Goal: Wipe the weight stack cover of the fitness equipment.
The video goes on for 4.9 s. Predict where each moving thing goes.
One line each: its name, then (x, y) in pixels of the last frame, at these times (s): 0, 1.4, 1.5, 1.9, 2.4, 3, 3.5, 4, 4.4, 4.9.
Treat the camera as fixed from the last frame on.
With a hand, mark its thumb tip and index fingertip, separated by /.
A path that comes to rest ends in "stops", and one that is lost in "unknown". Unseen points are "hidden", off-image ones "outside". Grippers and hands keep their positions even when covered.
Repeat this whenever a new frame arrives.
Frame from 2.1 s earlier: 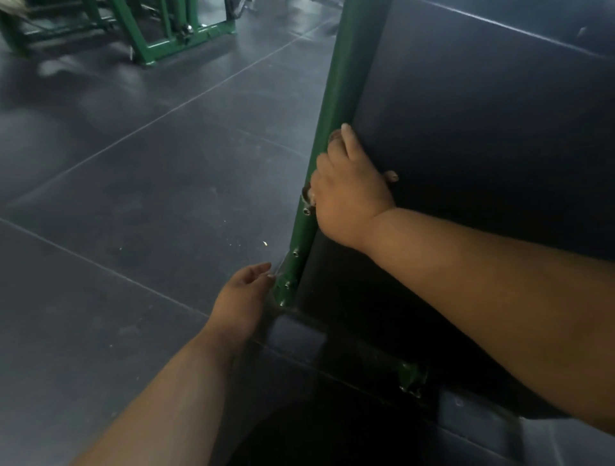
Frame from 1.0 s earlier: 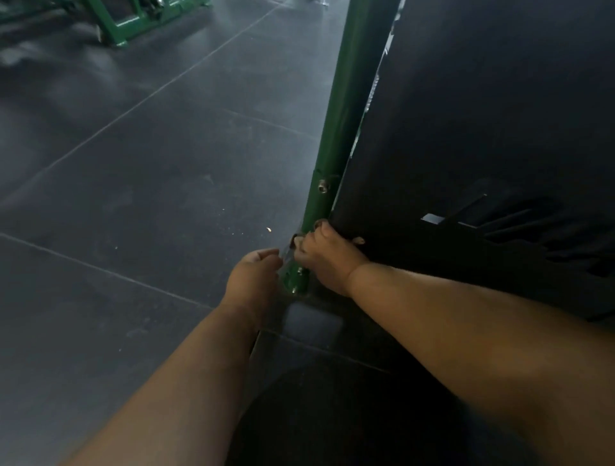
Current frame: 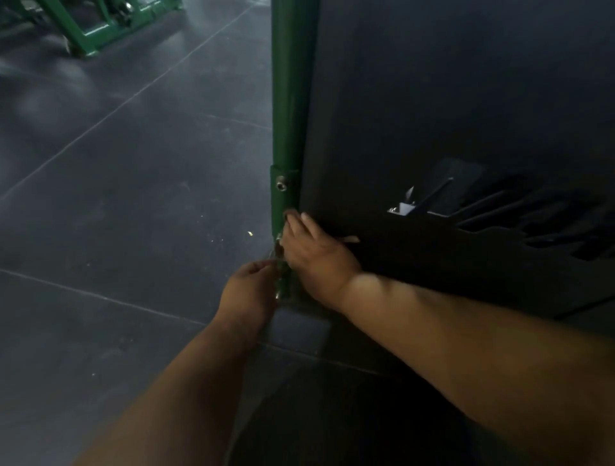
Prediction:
brown cleaning cloth: (282, 240) outside (344, 20) outside outside (483, 8) (432, 129) (393, 125) (412, 14) outside
left hand: (276, 273)/(290, 273) (296, 224)/(303, 217) (303, 215)/(304, 210) (302, 226)/(307, 204) (340, 229)/(328, 198) (333, 255)/(331, 200) (330, 250)/(335, 201) (320, 238)/(330, 206) (330, 235)/(327, 195) (336, 240)/(331, 195)
right hand: (291, 256)/(281, 227) (370, 62)/outside (359, 113)/outside (382, 35)/outside (408, 33)/outside (452, 91)/outside (443, 159)/(426, 137) (397, 176)/(372, 126) (456, 36)/(423, 22) outside

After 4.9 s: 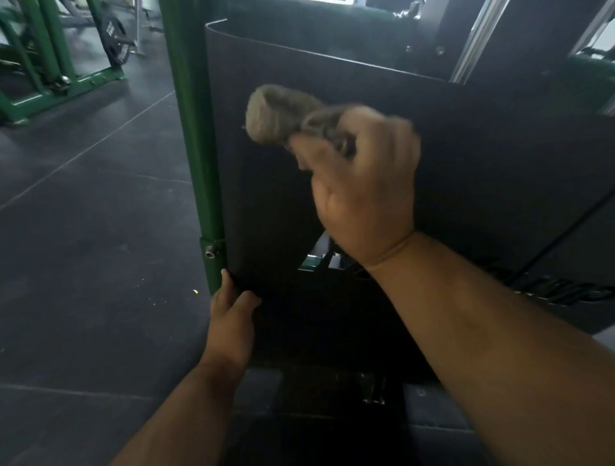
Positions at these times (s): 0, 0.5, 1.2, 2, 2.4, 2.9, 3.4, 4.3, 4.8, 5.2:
brown cleaning cloth: (293, 117) (245, 269) (223, 324) (273, 353) (250, 326) (284, 288) (323, 285) (306, 360) (376, 294) (386, 348)
left hand: (257, 300)/(251, 261) (210, 301)/(240, 287) (210, 315)/(224, 301) (220, 332)/(239, 324) (235, 322)/(250, 319) (226, 317)/(243, 311) (256, 316)/(260, 319) (261, 339)/(251, 293) (276, 335)/(247, 289) (272, 337)/(259, 292)
right hand: (330, 136)/(312, 129) (270, 279)/(258, 273) (243, 320)/(249, 299) (301, 360)/(285, 350) (294, 344)/(267, 324) (304, 335)/(289, 294) (331, 330)/(323, 288) (339, 379)/(318, 355) (335, 332)/(361, 294) (339, 341)/(368, 325)

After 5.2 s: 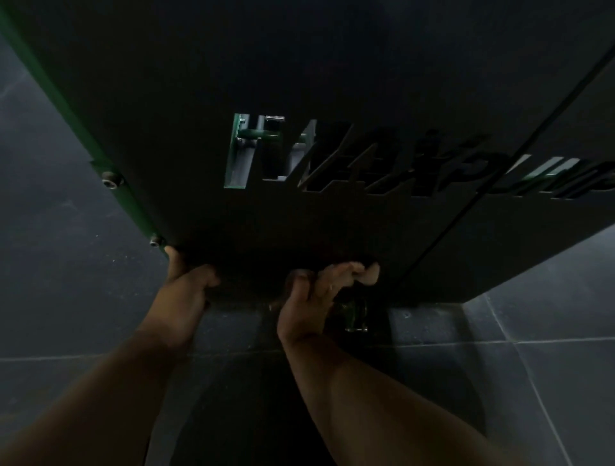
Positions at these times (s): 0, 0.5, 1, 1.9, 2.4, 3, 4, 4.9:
brown cleaning cloth: (357, 275) (300, 289) (311, 296) (383, 260) (357, 174) outside outside (527, 9)
left hand: (215, 277)/(195, 227) (203, 283)/(201, 232) (229, 276)/(231, 261) (239, 272)/(234, 250) (244, 276)/(237, 253) (249, 256)/(250, 252) (273, 194)/(263, 203) (327, 196)/(318, 208)
right hand: (303, 273)/(336, 253) (349, 273)/(323, 276) (359, 278)/(330, 280) (332, 238)/(381, 244) (282, 223)/(336, 172) (295, 109)/outside outside (386, 127)/(481, 12)

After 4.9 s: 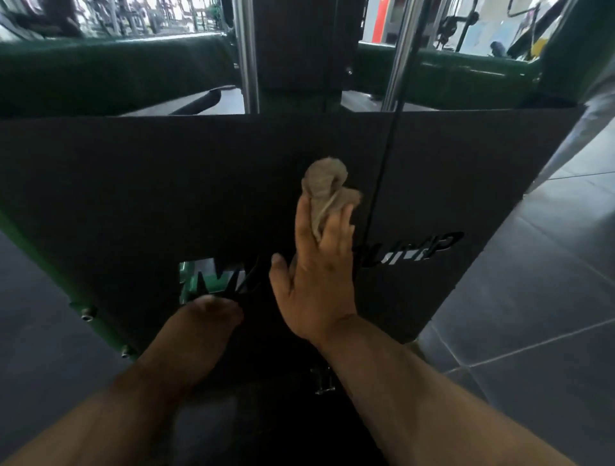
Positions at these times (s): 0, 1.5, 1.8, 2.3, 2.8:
brown cleaning cloth: (329, 192) (360, 202) (366, 167) (359, 264) (342, 286)
left hand: (247, 305)/(244, 312) (338, 258)/(356, 211) (333, 199)/(357, 167) (324, 289)/(348, 271) (343, 335)/(347, 334)
right hand: (275, 256)/(306, 197) (397, 257)/(400, 217) (410, 253)/(411, 217) (388, 280)/(389, 237) (380, 283)/(386, 236)

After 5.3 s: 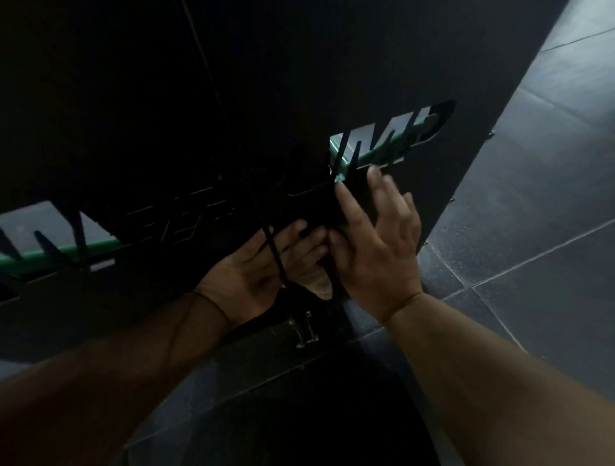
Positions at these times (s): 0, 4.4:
brown cleaning cloth: (313, 279) (436, 174)
left hand: (283, 269)/(312, 237) (230, 287)/(258, 228)
right hand: (332, 229)/(341, 187) (399, 189)/(440, 175)

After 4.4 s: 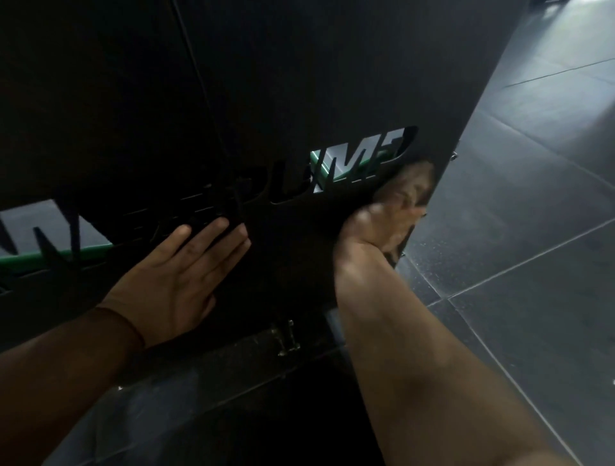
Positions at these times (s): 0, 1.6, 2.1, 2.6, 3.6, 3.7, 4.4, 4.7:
brown cleaning cloth: (407, 190) (388, 201) (372, 278) (416, 191) (398, 261) (404, 253) (470, 59) (463, 49)
left hand: (214, 289)/(243, 234) (251, 297)/(259, 272) (342, 217)/(394, 116) (334, 204)/(393, 122) (329, 210)/(383, 114) (331, 211)/(386, 115) (338, 182)/(391, 109) (334, 188)/(372, 105)
right hand: (374, 202)/(411, 191) (387, 214)/(414, 207) (398, 251)/(357, 250) (413, 200)/(434, 201) (416, 241)/(387, 239) (421, 232)/(390, 231) (468, 73)/(500, 54) (453, 66)/(515, 33)

